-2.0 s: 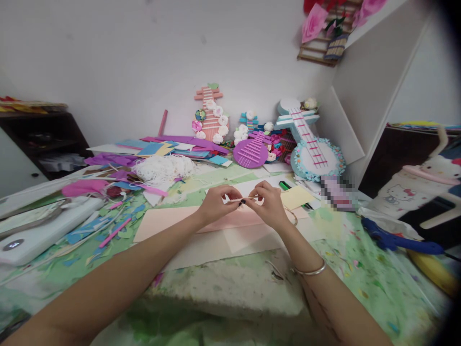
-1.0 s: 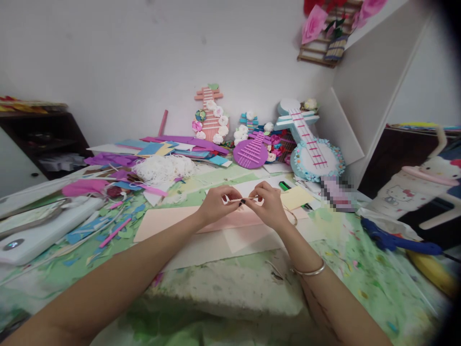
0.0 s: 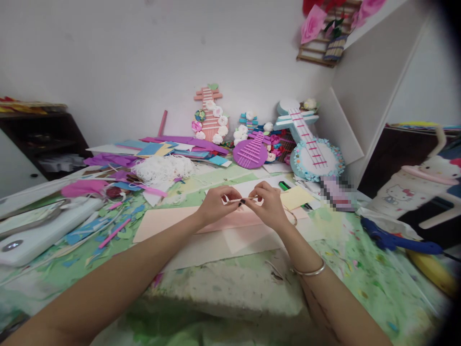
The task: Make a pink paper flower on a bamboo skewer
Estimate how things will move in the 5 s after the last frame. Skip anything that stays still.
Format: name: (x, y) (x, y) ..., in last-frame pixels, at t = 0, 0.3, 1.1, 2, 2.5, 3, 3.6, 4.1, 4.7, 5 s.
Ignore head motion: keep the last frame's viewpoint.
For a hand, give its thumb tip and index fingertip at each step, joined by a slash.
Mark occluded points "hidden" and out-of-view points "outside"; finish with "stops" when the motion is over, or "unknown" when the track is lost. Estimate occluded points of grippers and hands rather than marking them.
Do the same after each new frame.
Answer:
left hand: (238, 203)/(242, 201) (238, 203)/(242, 201) (239, 203)/(242, 202) (239, 203)/(242, 201) (239, 203)/(242, 201) (240, 203)/(242, 191) (238, 196)/(242, 193) (241, 195)/(237, 198) stops

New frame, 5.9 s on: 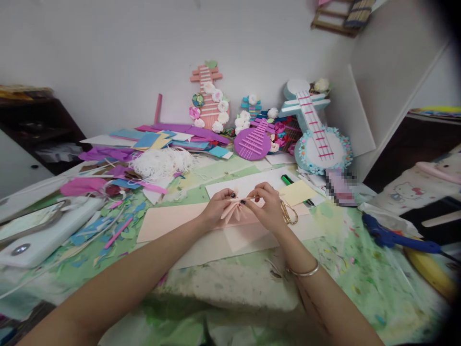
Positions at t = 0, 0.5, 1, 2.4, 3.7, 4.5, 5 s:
left hand: (240, 201)/(236, 197) (240, 197)/(236, 198) (239, 196)/(236, 199) (239, 196)/(236, 199) (246, 202)/(248, 204) (245, 206)/(242, 209) (239, 199)/(236, 201)
right hand: (243, 199)/(249, 200) (244, 200)/(249, 200) (245, 200)/(250, 200) (245, 200)/(247, 201) (245, 202)/(238, 199) (246, 201)/(243, 206) (251, 199)/(251, 201)

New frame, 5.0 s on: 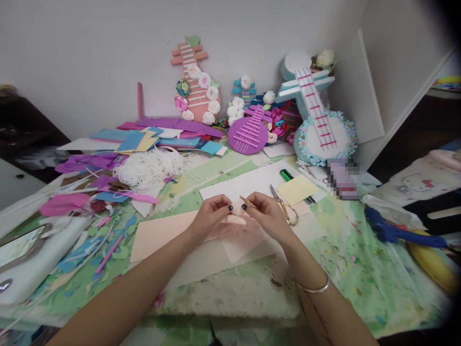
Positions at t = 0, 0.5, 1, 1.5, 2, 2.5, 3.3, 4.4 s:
left hand: (235, 209)/(232, 210) (238, 212)/(236, 209) (239, 214)/(243, 208) (237, 210)/(241, 209) (234, 213)/(239, 211) (232, 215)/(239, 210) (234, 214)/(239, 207) (233, 211)/(239, 206)
right hand: (247, 208)/(247, 209) (247, 208)/(244, 207) (248, 207)/(240, 203) (249, 208)/(235, 207) (246, 208)/(245, 209) (248, 208)/(245, 209) (244, 208)/(249, 212) (245, 207)/(252, 211)

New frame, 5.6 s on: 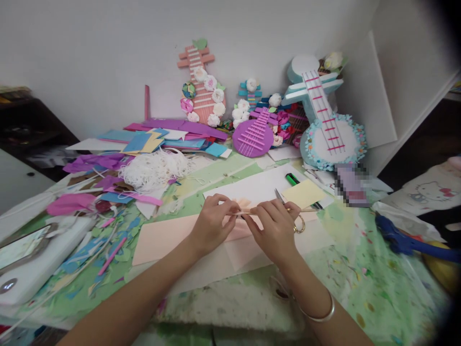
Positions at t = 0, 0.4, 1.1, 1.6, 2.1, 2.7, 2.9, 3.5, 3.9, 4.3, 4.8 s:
left hand: (233, 213)/(239, 211) (230, 211)/(235, 210) (235, 214)/(237, 212) (236, 213)/(241, 213) (234, 212)/(232, 208) (236, 211)/(234, 209) (236, 212)/(235, 210) (238, 214)/(239, 211) (236, 213)/(239, 215) (235, 214)/(238, 218) (236, 218)/(237, 220)
right hand: (250, 213)/(253, 217) (246, 214)/(252, 216) (247, 213)/(253, 217) (247, 213)/(249, 211) (249, 213)/(240, 211) (250, 213)/(245, 211) (251, 212)/(245, 211) (254, 211)/(247, 210) (249, 214)/(243, 213) (249, 215)/(242, 214) (248, 217)/(239, 216)

